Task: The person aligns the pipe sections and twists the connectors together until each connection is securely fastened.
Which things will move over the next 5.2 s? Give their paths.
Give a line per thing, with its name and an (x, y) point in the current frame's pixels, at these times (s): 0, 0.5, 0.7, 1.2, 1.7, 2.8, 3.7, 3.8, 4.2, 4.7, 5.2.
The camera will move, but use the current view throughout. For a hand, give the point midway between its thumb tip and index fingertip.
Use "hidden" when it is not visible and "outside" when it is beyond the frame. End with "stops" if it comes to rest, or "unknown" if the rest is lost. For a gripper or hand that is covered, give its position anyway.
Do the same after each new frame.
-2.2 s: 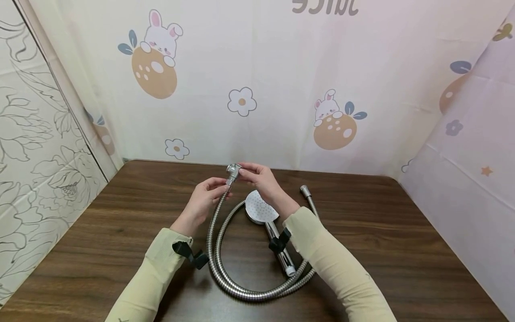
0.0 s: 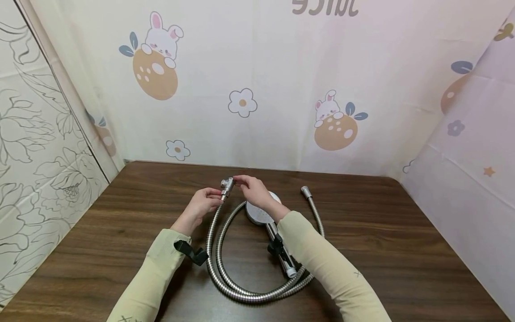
small chrome valve fitting: (228, 184) (226, 187) (226, 188) (226, 192) stops
left hand: (230, 198) (228, 200) (228, 200) (228, 204) (228, 206) (228, 207) (246, 209) (248, 210) (253, 216) (260, 225) (263, 230)
right hand: (244, 182) (243, 185) (243, 185) (242, 188) (241, 193) (247, 187) (264, 178) (266, 178) (274, 178) (286, 180) (297, 182)

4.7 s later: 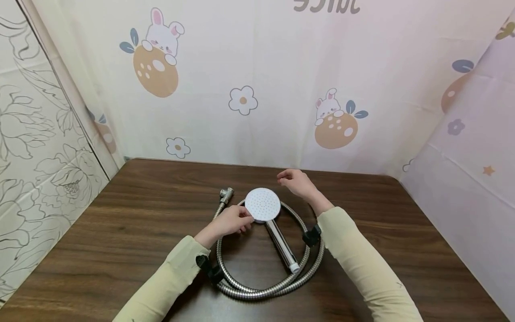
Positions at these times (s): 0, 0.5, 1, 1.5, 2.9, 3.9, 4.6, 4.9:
left hand: (260, 222) (264, 227) (268, 230) (276, 233) (286, 247) (277, 240) (283, 230) (284, 230)
right hand: (287, 178) (297, 180) (304, 183) (311, 186) (317, 189) (319, 194) (316, 192) (316, 189)

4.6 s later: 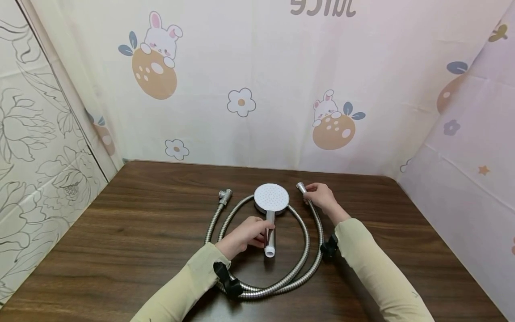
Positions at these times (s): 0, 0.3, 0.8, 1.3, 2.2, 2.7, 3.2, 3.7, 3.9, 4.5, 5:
coiled metal shower hose: (257, 293) (258, 294) (258, 294) (259, 293) (259, 298) (257, 298) (256, 300) (256, 301) (254, 301) stops
chrome handheld shower head: (270, 216) (271, 215) (271, 211) (270, 207) (267, 191) (264, 180) (261, 173) (260, 167) (258, 164) (248, 159) (244, 153)
left hand: (281, 231) (282, 231) (283, 225) (279, 217) (275, 205) (273, 197) (272, 189) (271, 183) (269, 180) (264, 173) (262, 167)
right hand: (314, 192) (314, 190) (309, 185) (309, 185) (307, 187) (305, 187) (304, 186) (304, 183) (301, 184) (296, 186) (293, 188)

